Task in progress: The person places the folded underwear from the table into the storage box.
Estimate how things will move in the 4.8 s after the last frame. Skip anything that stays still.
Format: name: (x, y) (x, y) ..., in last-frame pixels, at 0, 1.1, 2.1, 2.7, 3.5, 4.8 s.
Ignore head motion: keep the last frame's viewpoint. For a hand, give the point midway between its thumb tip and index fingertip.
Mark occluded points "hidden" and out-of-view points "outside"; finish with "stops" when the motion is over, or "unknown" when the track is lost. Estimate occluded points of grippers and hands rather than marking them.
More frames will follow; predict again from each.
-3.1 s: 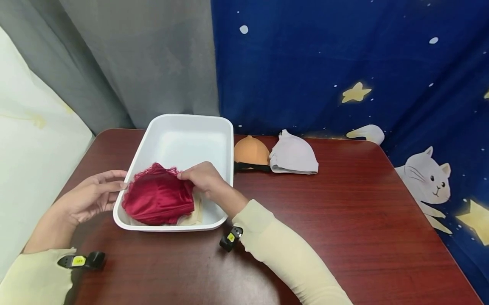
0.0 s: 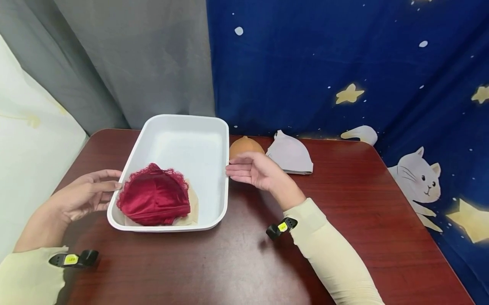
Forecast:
right hand: (229, 160) (273, 149) (304, 154) (317, 157) (316, 162) (304, 160)

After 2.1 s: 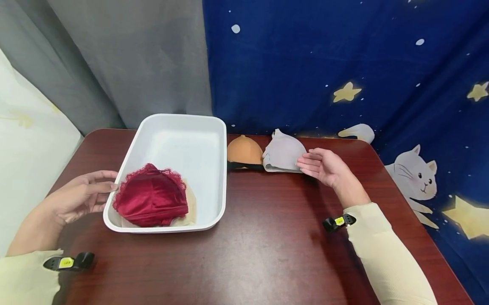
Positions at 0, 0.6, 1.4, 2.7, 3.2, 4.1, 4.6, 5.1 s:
light gray bra: (284, 153) (284, 153) (284, 153) (285, 152) (294, 149) (259, 138) (237, 139) (222, 139)
right hand: (302, 153) (315, 156) (314, 161) (301, 159) (313, 156) (279, 143) (257, 143) (242, 143)

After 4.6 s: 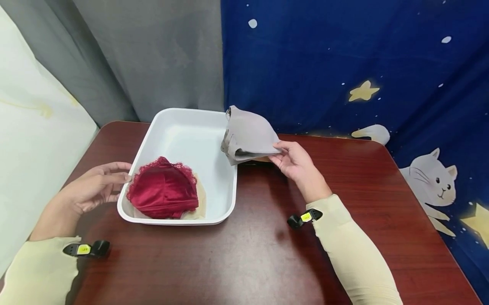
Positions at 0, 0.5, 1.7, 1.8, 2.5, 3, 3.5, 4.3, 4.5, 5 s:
light gray bra: (249, 136) (234, 135) (196, 135) (192, 135) (186, 138) (186, 143) stops
right hand: (268, 141) (253, 140) (218, 137) (215, 137) (206, 139) (201, 141) (212, 138) (223, 135) (225, 135) (229, 138)

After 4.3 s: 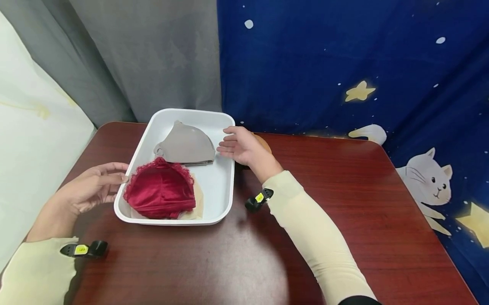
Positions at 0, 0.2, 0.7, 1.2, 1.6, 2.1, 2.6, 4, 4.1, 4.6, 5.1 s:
orange bra with black band: (261, 144) (261, 144) (261, 144) (261, 144) (261, 144) (261, 144) (261, 144) (250, 149) (251, 149) (251, 146) (256, 138)
right hand: (220, 135) (222, 135) (226, 138) (233, 141) (245, 144) (260, 146) (273, 150) (270, 148) (269, 148) (263, 149) (270, 140)

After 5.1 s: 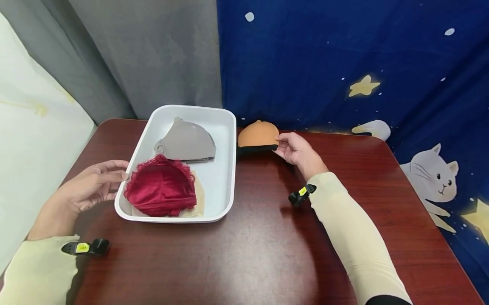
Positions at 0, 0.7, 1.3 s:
orange bra with black band: (258, 137) (270, 132) (261, 124)
right hand: (272, 137) (285, 131) (279, 124)

